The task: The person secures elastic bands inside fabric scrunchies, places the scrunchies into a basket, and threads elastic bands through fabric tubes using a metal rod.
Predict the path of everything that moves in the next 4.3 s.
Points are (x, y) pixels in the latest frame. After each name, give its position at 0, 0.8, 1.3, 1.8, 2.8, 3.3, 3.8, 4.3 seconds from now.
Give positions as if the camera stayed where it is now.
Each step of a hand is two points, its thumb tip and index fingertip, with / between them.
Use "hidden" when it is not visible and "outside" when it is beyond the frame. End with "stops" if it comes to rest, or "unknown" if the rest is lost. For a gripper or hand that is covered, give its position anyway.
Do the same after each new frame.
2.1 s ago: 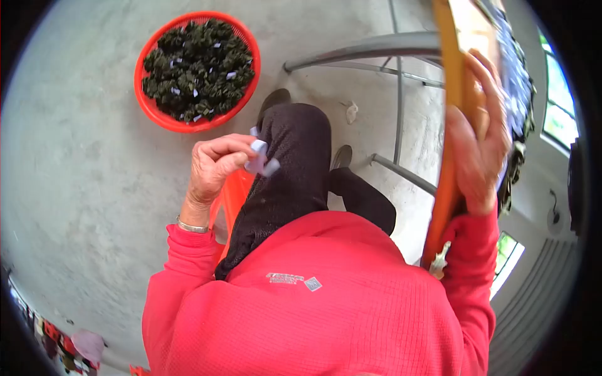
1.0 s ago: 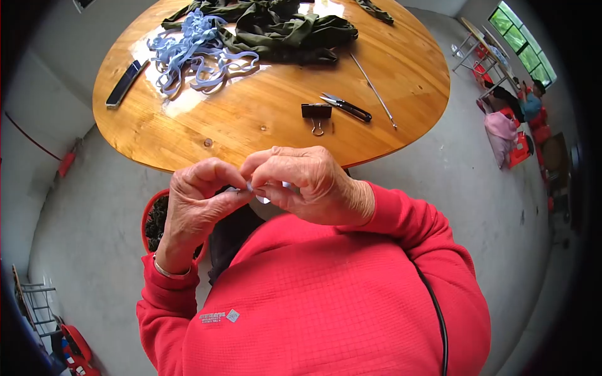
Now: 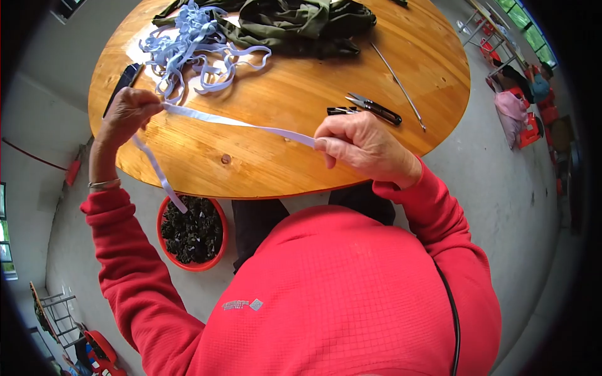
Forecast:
light blue elastic band: (212, 118) (324, 140) (329, 145) (322, 97) (289, 155) (286, 156) (307, 110) (317, 114)
black binder clip: (340, 112) (340, 112) (340, 112) (338, 117) (327, 105) (325, 112) (356, 115) (342, 123)
left hand: (163, 104)/(161, 108) (322, 145)/(319, 154) (325, 148)/(323, 142) (315, 93)/(323, 106) (318, 95)/(318, 110) (317, 99)/(316, 113) (314, 101)/(310, 110) (320, 114)/(312, 123)
right hand: (319, 144)/(319, 151) (339, 144)/(339, 151) (342, 141)/(345, 145) (353, 136)/(352, 106) (362, 90)/(336, 87) (346, 118)/(341, 103) (377, 110)/(367, 108) (362, 115)/(353, 113)

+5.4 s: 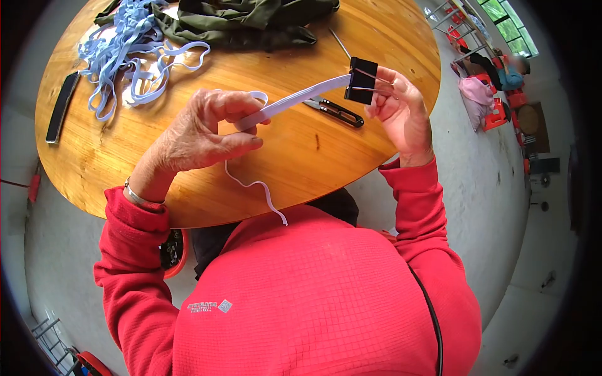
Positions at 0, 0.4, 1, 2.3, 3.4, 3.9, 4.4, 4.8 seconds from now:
light blue elastic band: (273, 109) (281, 136) (272, 113) (258, 147) (274, 121) (274, 123) (284, 124) (296, 155)
black binder clip: (362, 81) (351, 92) (309, 98) (300, 117) (312, 107) (328, 110) (387, 88) (364, 101)
left hand: (255, 145)/(264, 122) (262, 133)/(269, 111) (277, 114)/(279, 124) (261, 119)/(258, 130) (268, 124)/(276, 117) (263, 132)/(261, 133) (265, 150)/(273, 138) (278, 122)/(288, 96)
right hand: (398, 79)/(372, 69) (386, 88)/(363, 79) (348, 92)/(321, 82) (333, 106)/(317, 87) (350, 96)/(324, 78) (366, 98)/(338, 84) (422, 85)/(388, 76) (399, 90)/(369, 86)

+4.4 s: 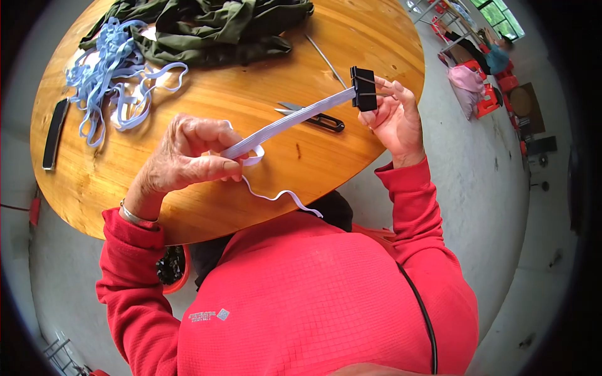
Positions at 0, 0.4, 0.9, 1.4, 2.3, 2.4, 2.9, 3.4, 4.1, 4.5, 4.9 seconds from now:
light blue elastic band: (259, 138) (277, 167) (266, 130) (246, 136) (249, 165) (250, 165) (269, 131) (309, 110) (330, 108) (336, 125) (302, 108)
black binder clip: (364, 89) (339, 105) (304, 105) (317, 113) (282, 135) (281, 137) (321, 113) (357, 89) (371, 85) (374, 89) (374, 89)
left hand: (240, 167)/(248, 154) (249, 139)/(260, 111) (266, 140)/(273, 141) (232, 124)/(234, 144) (252, 149)/(253, 156) (252, 148)/(256, 153) (258, 150)/(259, 98) (306, 119)/(311, 110) (343, 117)/(341, 110) (350, 115)/(349, 111) (316, 120)/(308, 126)
right hand: (399, 81)/(364, 77) (375, 90)/(345, 89) (337, 82)/(307, 84) (342, 92)/(302, 88) (298, 114)/(279, 95) (296, 114)/(276, 97) (356, 89)/(316, 85) (401, 81)/(366, 75) (395, 76)/(390, 70) (365, 118)/(369, 89) (381, 97)/(381, 92)

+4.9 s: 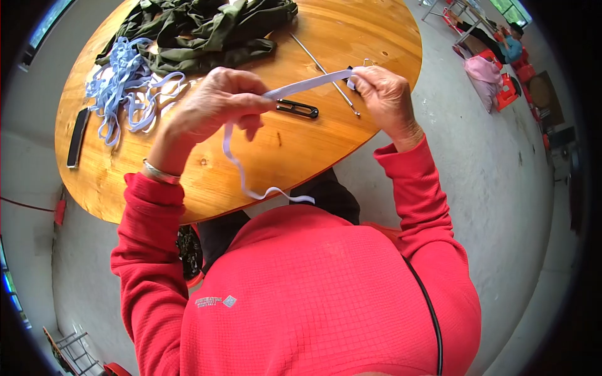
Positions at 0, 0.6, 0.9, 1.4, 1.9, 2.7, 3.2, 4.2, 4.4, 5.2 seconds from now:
light blue elastic band: (268, 97) (249, 101) (291, 129) (343, 132) (368, 148) (378, 152) (325, 154) (255, 211) (257, 210) (254, 216)
thin metal threading rod: (325, 72) (325, 72) (325, 72) (325, 72) (325, 72) (275, 124) (225, 183) (220, 235) (219, 233) (227, 218)
left hand: (272, 104)/(269, 111) (183, 125)/(192, 139) (284, 136)/(289, 147) (312, 166)/(308, 174) (334, 108)/(338, 105) (358, 57)/(363, 55) (245, 157)/(252, 155) (218, 210)/(240, 199) (219, 203)/(239, 198) (223, 206)/(236, 198)
right hand: (354, 79)/(354, 73) (368, 75)/(371, 64) (310, 141)/(308, 104) (342, 181)/(351, 172) (371, 203)/(369, 200) (409, 152)/(397, 146) (333, 165)/(323, 161) (263, 213)/(254, 214) (266, 215)/(259, 215) (241, 204)/(236, 188)

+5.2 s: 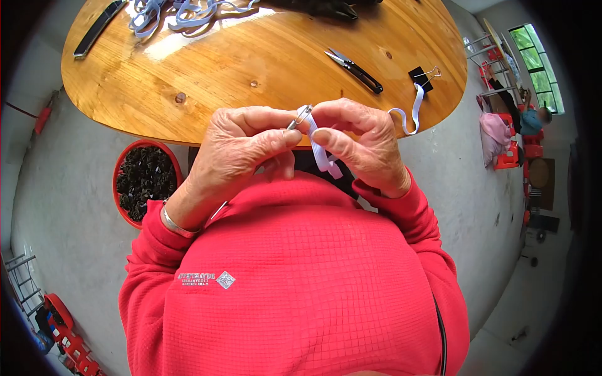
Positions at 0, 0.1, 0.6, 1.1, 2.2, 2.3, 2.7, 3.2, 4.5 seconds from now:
light blue elastic band: (322, 155) (321, 152) (323, 140) (320, 134) (320, 150) (321, 154) (313, 162) (314, 162) (320, 183)
thin metal threading rod: (273, 150) (271, 148) (269, 146) (271, 144) (270, 163) (269, 165) (262, 172) (269, 177) (278, 190)
left hand: (293, 130)/(306, 128) (291, 129)/(304, 123) (290, 127)/(302, 122) (285, 121)/(300, 125) (304, 144)/(309, 152) (305, 146)/(307, 158) (299, 151)/(304, 158) (300, 167)/(300, 169) (269, 196)/(269, 194)
right hand: (315, 135)/(308, 118) (313, 140)/(310, 125) (315, 128)/(311, 122) (319, 133)/(313, 132) (308, 132)/(300, 111) (303, 135)/(296, 116) (297, 140)/(291, 133) (309, 131)/(308, 133) (333, 181)/(345, 183)

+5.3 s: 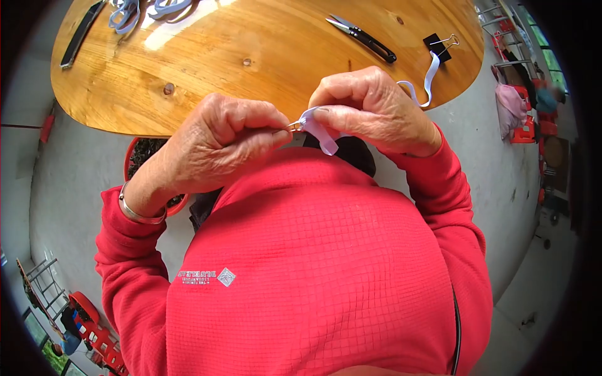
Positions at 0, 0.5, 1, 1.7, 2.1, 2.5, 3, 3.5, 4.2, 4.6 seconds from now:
light blue elastic band: (320, 130) (427, 86) (444, 77) (422, 89) (411, 103) (401, 98) (375, 85) (380, 103) (401, 126) (402, 94)
thin metal threading rod: (285, 130) (287, 108) (268, 64) outside outside outside outside outside outside outside
olive green fabric tube: hidden outside outside outside hidden (195, 17) outside (234, 46) (262, 64) outside
left hand: (283, 137)/(287, 140) (289, 119)/(278, 121) (257, 72)/(252, 68) outside unknown
right hand: (316, 113)/(315, 121) (301, 114)/(300, 100) (318, 81)/(337, 73) outside outside/(373, 2) outside/(360, 8) outside (312, 36)/(306, 28) (362, 57)/(366, 61) outside

